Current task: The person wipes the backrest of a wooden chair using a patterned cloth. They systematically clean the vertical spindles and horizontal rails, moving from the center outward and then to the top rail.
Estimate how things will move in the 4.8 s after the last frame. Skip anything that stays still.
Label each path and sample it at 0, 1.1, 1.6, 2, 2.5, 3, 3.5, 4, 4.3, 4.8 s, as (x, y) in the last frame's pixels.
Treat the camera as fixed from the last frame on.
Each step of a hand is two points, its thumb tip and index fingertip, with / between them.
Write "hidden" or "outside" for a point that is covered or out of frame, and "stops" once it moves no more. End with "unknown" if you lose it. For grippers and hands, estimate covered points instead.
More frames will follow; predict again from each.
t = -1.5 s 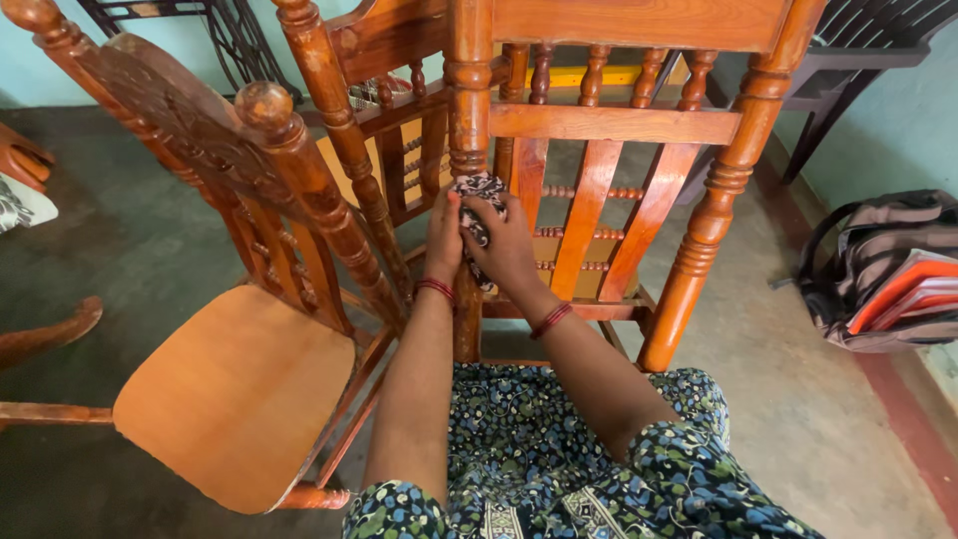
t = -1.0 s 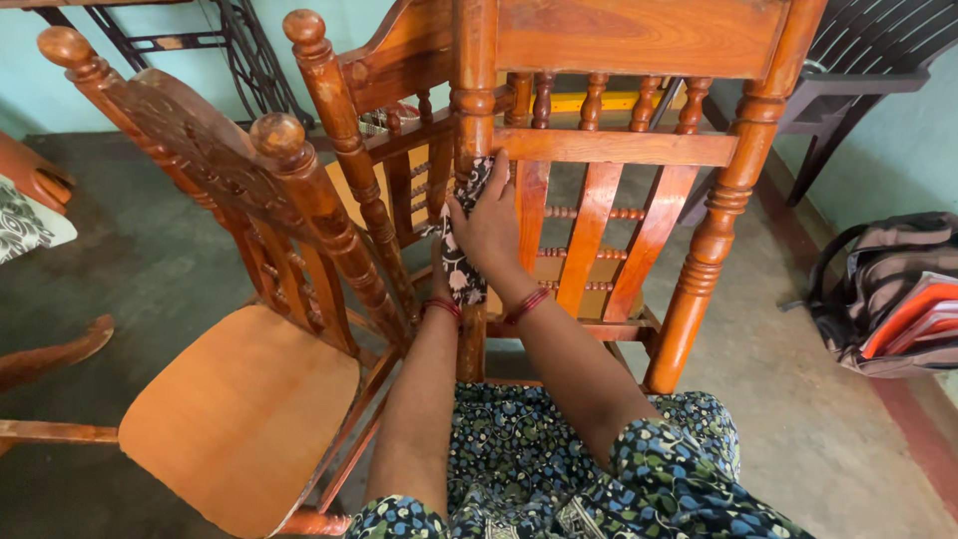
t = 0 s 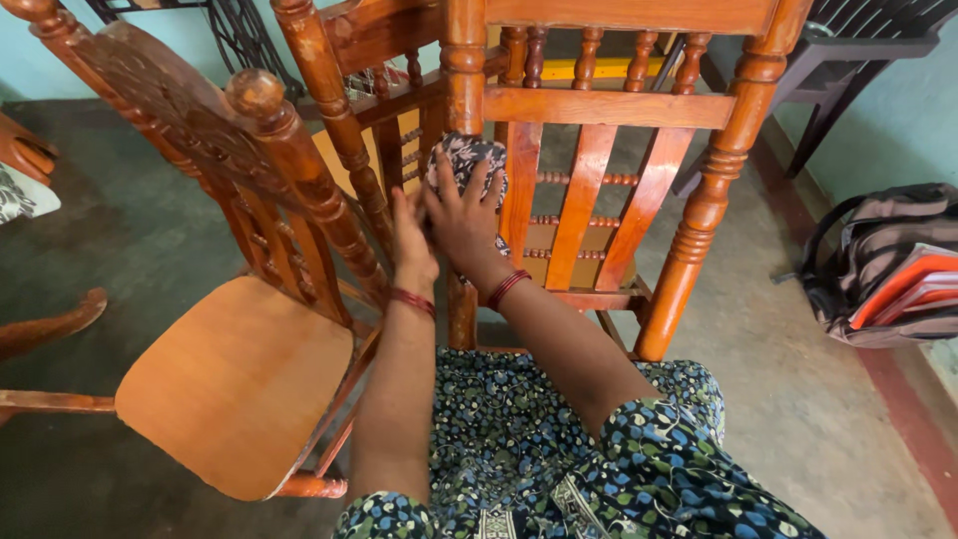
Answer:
dark floral patterned cloth: (469, 172) (569, 98) (725, 95) (743, 173) (741, 120) (729, 165) (704, 232) (707, 179) (696, 227) (702, 216)
left hand: (392, 192)/(429, 179) (491, 142)/(440, 98) (494, 144)/(443, 99) (495, 147)/(444, 100) (494, 143)/(445, 97) (492, 145)/(443, 99) stops
right hand: (432, 204)/(428, 173) (560, 143)/(551, 97) (688, 141)/(698, 98) (736, 180)/(765, 138) (743, 72)/(798, 41) (700, 178)/(762, 134) (701, 256)/(718, 212) (664, 210)/(705, 176) (665, 246)/(689, 218) (709, 206)/(716, 172)

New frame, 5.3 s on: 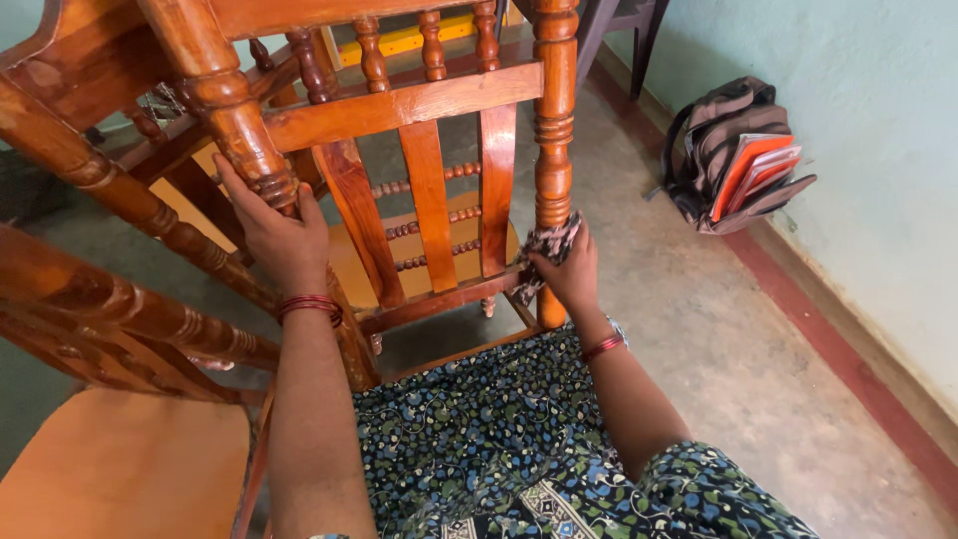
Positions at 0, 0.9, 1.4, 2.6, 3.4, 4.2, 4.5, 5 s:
dark floral patterned cloth: (548, 252) (555, 147) (559, 242) (558, 187) (553, 148) (551, 202) (551, 215) (551, 223)
right hand: (532, 258)/(582, 215) (540, 139)/(552, 113) (546, 250)/(560, 226) (538, 226)/(536, 177) (529, 183)/(529, 140) (522, 231)/(578, 182) (528, 211)/(540, 187) (529, 231)/(581, 200)

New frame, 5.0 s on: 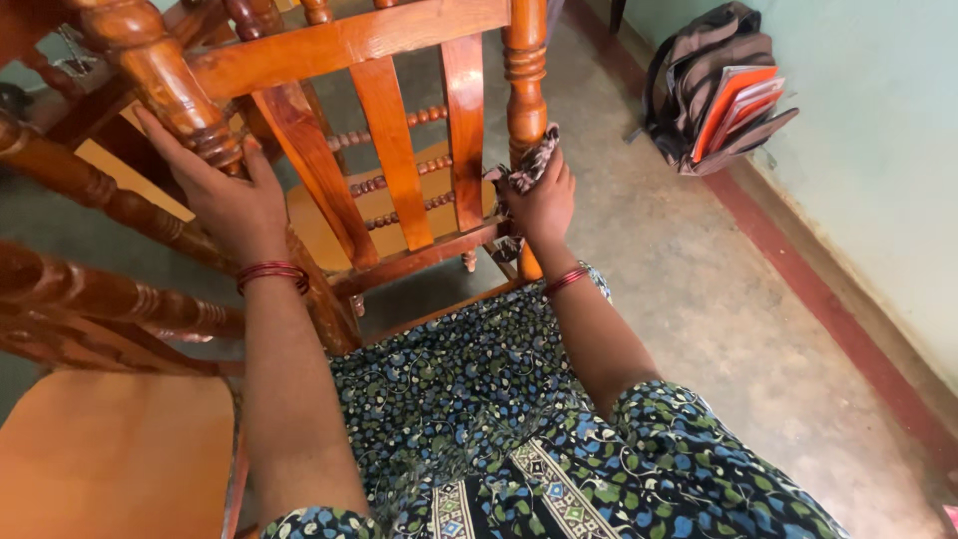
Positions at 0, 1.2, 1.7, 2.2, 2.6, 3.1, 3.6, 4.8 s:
dark floral patterned cloth: (525, 174) (541, 171) (528, 213) (507, 134) (245, 81) (453, 36) (466, 199) (405, 239)
left hand: (248, 146)/(144, 122) (240, 145)/(128, 117) (236, 149)/(119, 121) (237, 151)/(123, 122) (232, 151)/(108, 122) (231, 149)/(108, 116) (235, 155)/(115, 123) (231, 158)/(114, 129)
right hand: (502, 184)/(556, 147) (518, 165)/(513, 146) (515, 228)/(555, 191) (500, 155)/(521, 109) (254, 103)/(203, 68) (449, 76)/(445, 15) (453, 220)/(463, 183) (407, 264)/(392, 232)

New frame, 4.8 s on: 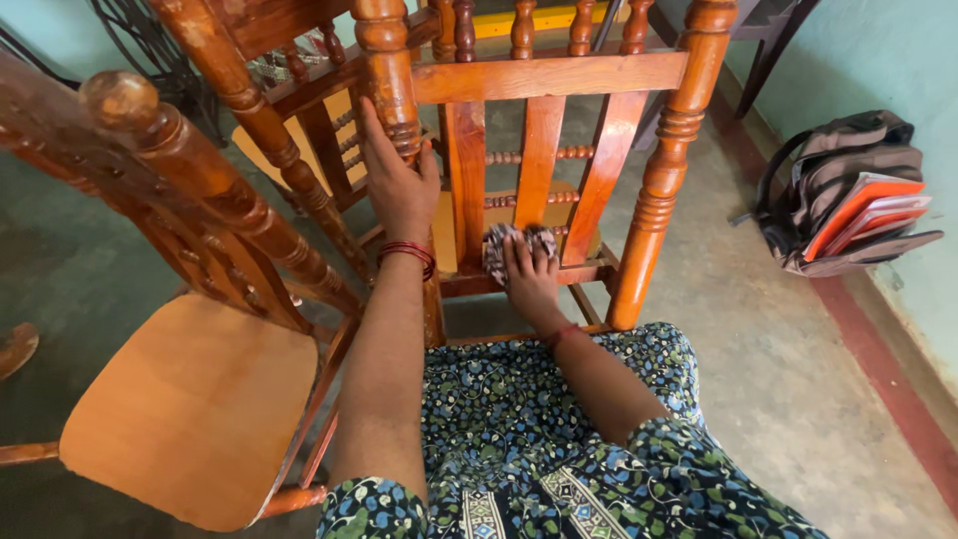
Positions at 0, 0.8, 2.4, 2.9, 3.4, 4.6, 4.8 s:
dark floral patterned cloth: (518, 249) (511, 157) hidden outside (692, 80) (434, 98) (481, 92)
right hand: (512, 272)/(508, 239) (501, 169)/(491, 134) unknown

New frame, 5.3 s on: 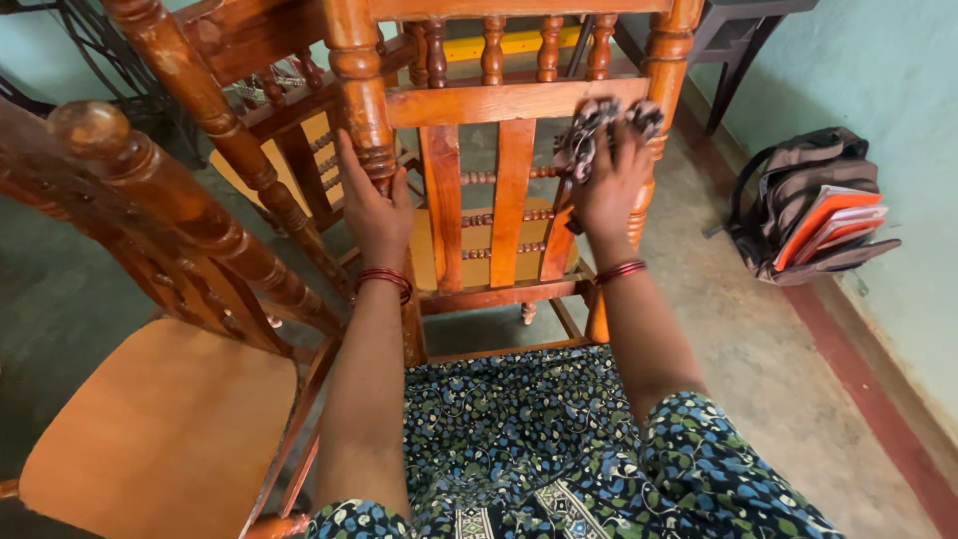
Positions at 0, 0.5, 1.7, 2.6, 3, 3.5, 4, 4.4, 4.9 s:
dark floral patterned cloth: (602, 132) (557, 275) (500, 269) (456, 246) (475, 293) (541, 286) (575, 192) (561, 230) (588, 198)
right hand: (577, 168)/(598, 130) (540, 287)/(553, 261) (495, 294)/(486, 268) (453, 270)/(440, 245) (470, 315)/(460, 295) (535, 308)/(525, 287) (559, 224)/(573, 191) (551, 253)/(556, 227) (575, 237)/(604, 200)

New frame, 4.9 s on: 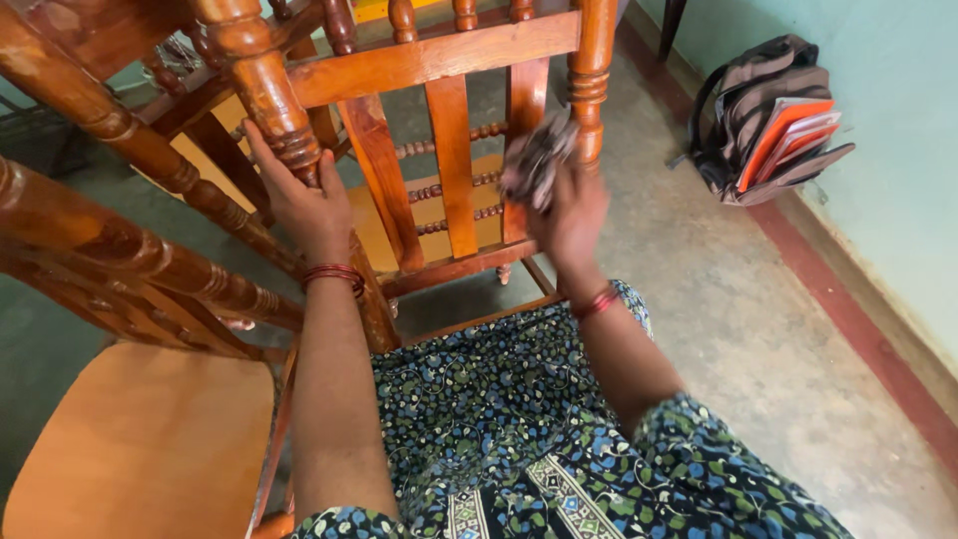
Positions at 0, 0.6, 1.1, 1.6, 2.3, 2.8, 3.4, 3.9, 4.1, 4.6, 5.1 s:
dark floral patterned cloth: (539, 159) (587, 90) (589, 102) (580, 170) (583, 203) (574, 253) (583, 152) (588, 174) (584, 180) (579, 228) (574, 265)
right hand: (532, 203)/(556, 159) (561, 101)/(592, 71) (563, 114)/(604, 97) (559, 189)/(604, 161) (562, 210)/(571, 187) (555, 258)/(589, 243) (552, 164)/(597, 145) (563, 178)/(572, 153) (557, 187)/(600, 177) (555, 232)/(595, 220) (550, 268)/(591, 257)

